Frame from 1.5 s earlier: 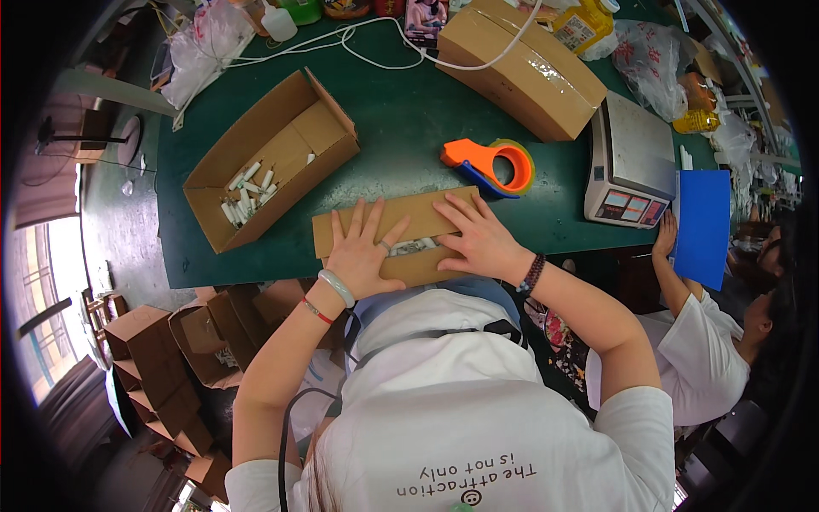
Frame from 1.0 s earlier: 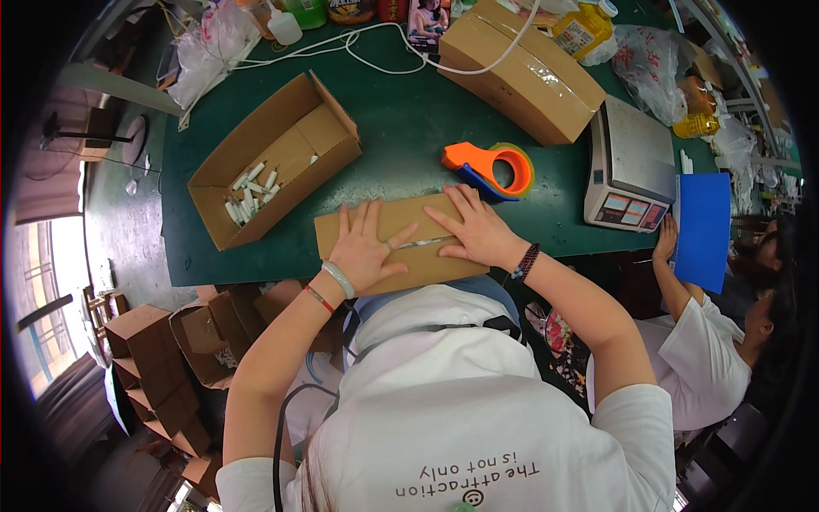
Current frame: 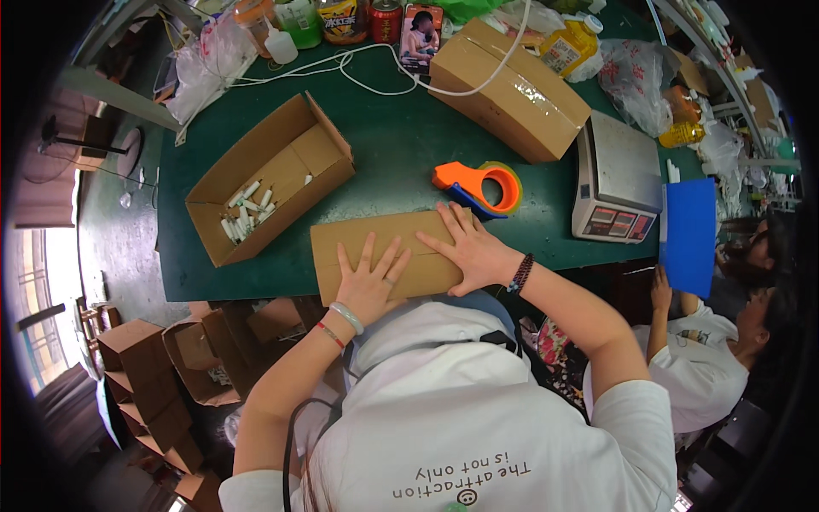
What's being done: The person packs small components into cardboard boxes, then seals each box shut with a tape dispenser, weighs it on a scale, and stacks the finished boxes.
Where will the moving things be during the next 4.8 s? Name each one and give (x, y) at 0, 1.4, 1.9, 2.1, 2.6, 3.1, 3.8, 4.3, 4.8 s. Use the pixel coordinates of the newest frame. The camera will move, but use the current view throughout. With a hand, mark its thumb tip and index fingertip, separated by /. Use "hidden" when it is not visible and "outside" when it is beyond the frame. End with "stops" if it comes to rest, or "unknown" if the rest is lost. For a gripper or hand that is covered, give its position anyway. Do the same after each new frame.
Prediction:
cardboard box with flaps: (394, 257) (384, 247) (384, 247) (383, 247) (373, 249) (387, 243) (410, 244) (420, 241) (425, 240)
orange and blue tape dispenser: (480, 188) (474, 247) (438, 246) (446, 243) (448, 242) (431, 248) (517, 236) (519, 243) (511, 237)
left hand: (404, 303)/(407, 252) (413, 243)/(421, 245) (316, 254)/(323, 259) (339, 250)/(341, 255) (349, 285)/(337, 240) (372, 280)/(355, 234) (369, 279)/(351, 229) (414, 288)/(410, 206) (419, 292)/(433, 217)
right hand: (456, 282)/(427, 227) (493, 262)/(496, 244) (455, 258)/(459, 241) (460, 256)/(462, 239) (460, 259)/(463, 239) (446, 259)/(453, 242) (532, 242)/(537, 233) (538, 249)/(543, 238) (528, 245)/(532, 236)

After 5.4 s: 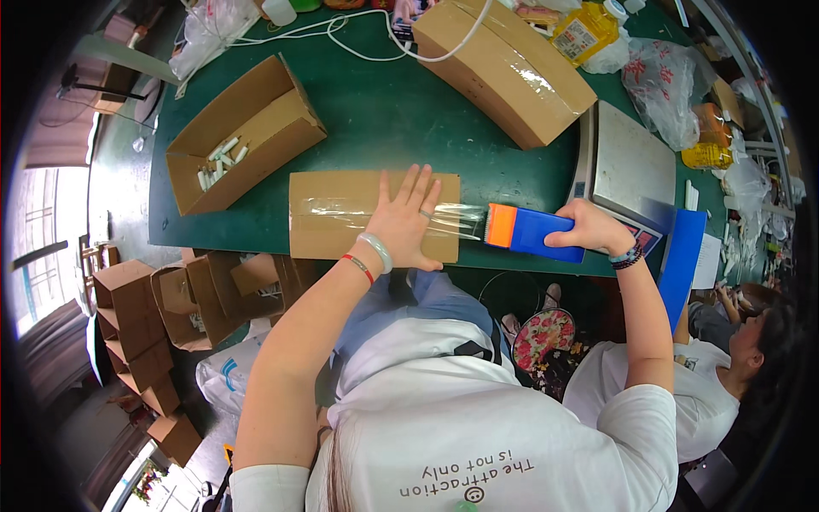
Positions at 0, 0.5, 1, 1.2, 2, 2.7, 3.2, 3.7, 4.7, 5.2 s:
cardboard box with flaps: (374, 216) (372, 217) (375, 211) (377, 212) (365, 213) (385, 217) (385, 228) (368, 236) (444, 471) (414, 506)
orange and blue tape dispenser: (535, 233) (541, 236) (501, 237) (487, 239) (511, 196) stops
sealed cardboard box: (504, 69) (504, 69) (504, 69) (504, 69) (504, 69) (499, 65) (502, 69) (569, 166) (372, 478) (339, 484)
left hand: (435, 263)/(433, 180) (439, 266)/(437, 182) (437, 267)/(437, 184) (438, 265)/(440, 183) (438, 232)/(442, 205) (340, 223)/(349, 164) (351, 254)/(340, 211) (333, 243)/(342, 224) (453, 466)/(458, 452) outside/(428, 501)
right hand: (544, 243)/(554, 236) (555, 250)/(563, 243) (497, 236)/(521, 229) (474, 241)/(498, 241) (478, 239)/(496, 210) (549, 94)/(577, 63) (539, 89)/(539, 83) (603, 207)/(593, 190) (355, 480)/(360, 469) (336, 484)/(342, 480)

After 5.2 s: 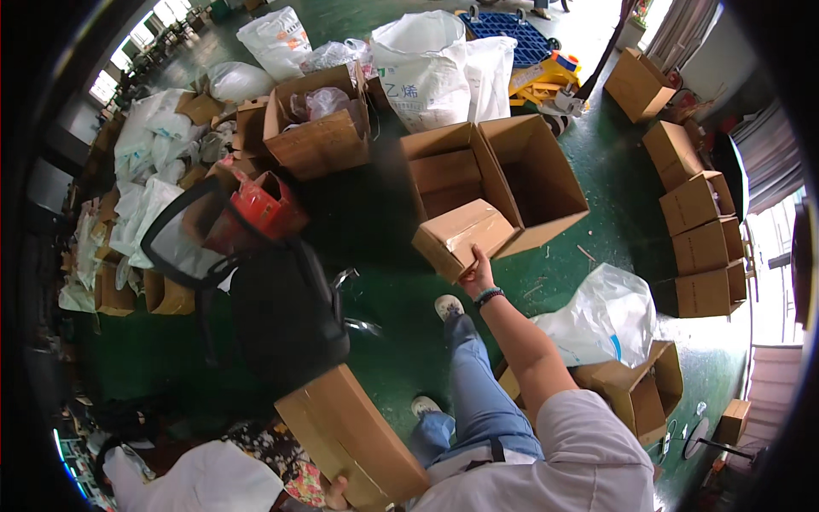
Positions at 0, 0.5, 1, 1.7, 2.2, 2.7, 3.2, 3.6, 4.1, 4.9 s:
cardboard box with flaps: (351, 438) (401, 324) (412, 315) (481, 218) (469, 233) (474, 237) hidden hidden hidden hidden
sealed cardboard box: (465, 238) (456, 199) (459, 204) (452, 190) (452, 190) (452, 190) hidden hidden hidden hidden
left hand: (342, 475)/(336, 447) (390, 345)/(379, 328) (408, 339)/(398, 318) (505, 259)/(496, 259) (459, 341)/(457, 339) (456, 362)/(459, 361) (447, 489)/(460, 486) unknown
right hand: (471, 247)/(461, 253) (461, 215)/(454, 219) (450, 222)/(449, 225) (483, 200)/(471, 191) (472, 226)/(458, 222) (479, 246)/(475, 241) (483, 297)/(485, 289) outside unknown

